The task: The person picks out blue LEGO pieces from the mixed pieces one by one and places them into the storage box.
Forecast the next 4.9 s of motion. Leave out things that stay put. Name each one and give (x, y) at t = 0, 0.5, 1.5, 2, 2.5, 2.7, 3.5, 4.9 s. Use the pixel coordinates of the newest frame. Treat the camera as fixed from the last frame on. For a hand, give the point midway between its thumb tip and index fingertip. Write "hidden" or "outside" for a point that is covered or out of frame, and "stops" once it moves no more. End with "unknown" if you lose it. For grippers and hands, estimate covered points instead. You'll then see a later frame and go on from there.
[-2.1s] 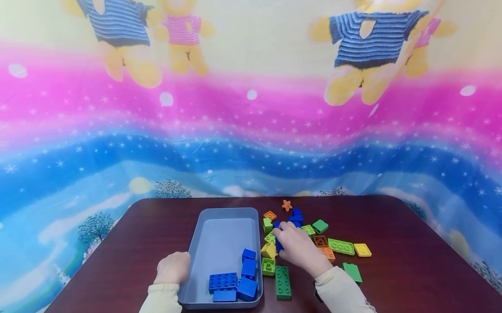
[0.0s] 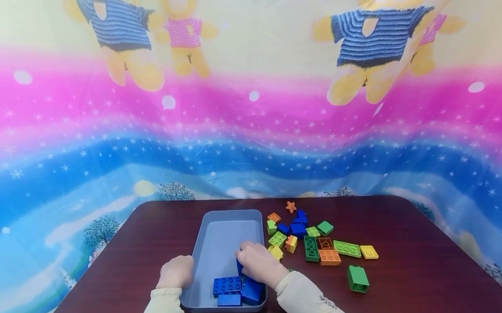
wide blue brick: (298, 230) (298, 230) (298, 230) (293, 230) (293, 232) (294, 232) (287, 219) (253, 231)
right hand: (241, 266) (245, 256) (298, 226) (297, 232) (297, 237) (299, 237) (290, 221) (256, 233)

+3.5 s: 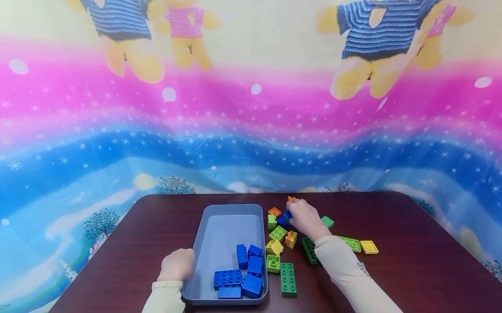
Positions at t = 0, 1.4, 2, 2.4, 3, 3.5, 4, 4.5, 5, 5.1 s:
wide blue brick: (289, 215) (254, 226) (249, 240) stops
small blue brick: (283, 223) (283, 223) (283, 223) (283, 223) (283, 223) (283, 223) (281, 221) (283, 219) (280, 212) (278, 211)
right hand: (291, 217) (257, 227) (254, 240) (255, 243) (269, 229) (283, 227) (285, 225) (287, 223) (283, 216) (282, 215)

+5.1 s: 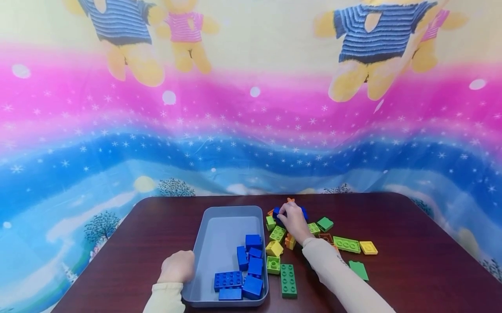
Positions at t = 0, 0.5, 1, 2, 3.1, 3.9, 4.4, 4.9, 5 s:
small blue brick: (278, 212) (267, 210) (256, 216) (253, 231) stops
right hand: (281, 216) (271, 215) (261, 221) (257, 233) (257, 235) (280, 214) (290, 214) (296, 219) (296, 219)

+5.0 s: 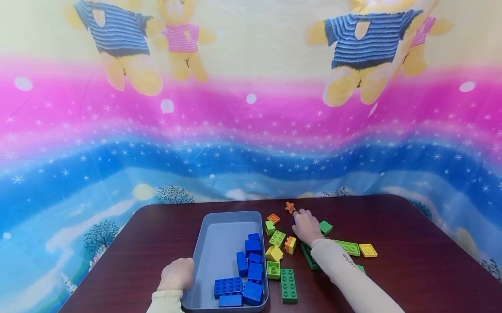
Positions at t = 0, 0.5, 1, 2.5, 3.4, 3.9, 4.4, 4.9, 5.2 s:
blue brick with rounded end: (296, 223) (296, 225) (295, 225) (270, 225) (255, 230) (243, 242) (233, 257) (230, 264) (224, 267)
right hand: (295, 222) (298, 224) (297, 223) (272, 227) (256, 232) (244, 244) (234, 259) (230, 267) (231, 276)

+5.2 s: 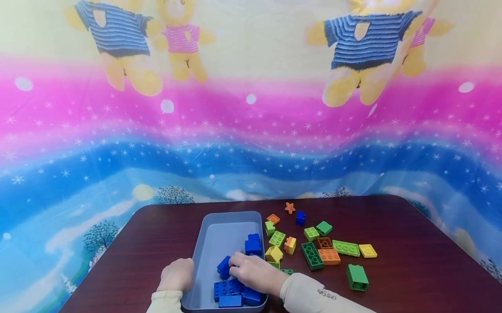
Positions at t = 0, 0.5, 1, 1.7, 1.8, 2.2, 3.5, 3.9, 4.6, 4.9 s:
small blue square brick: (300, 218) (300, 218) (300, 218) hidden hidden hidden (299, 221) (298, 219) (275, 217) (264, 224)
right hand: (231, 276) (231, 275) (245, 254) (286, 221) (289, 221) (295, 218) (301, 220) (298, 219) (273, 219) (261, 225)

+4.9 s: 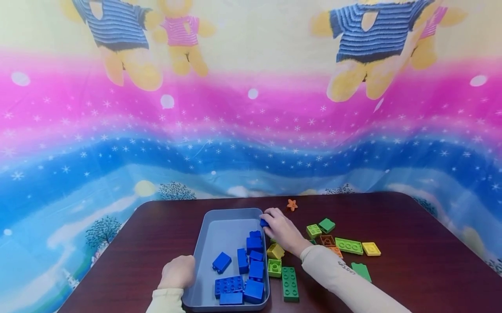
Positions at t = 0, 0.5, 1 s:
small blue square brick: (265, 223) (245, 238) (236, 253)
right hand: (263, 223) (243, 241) (234, 258)

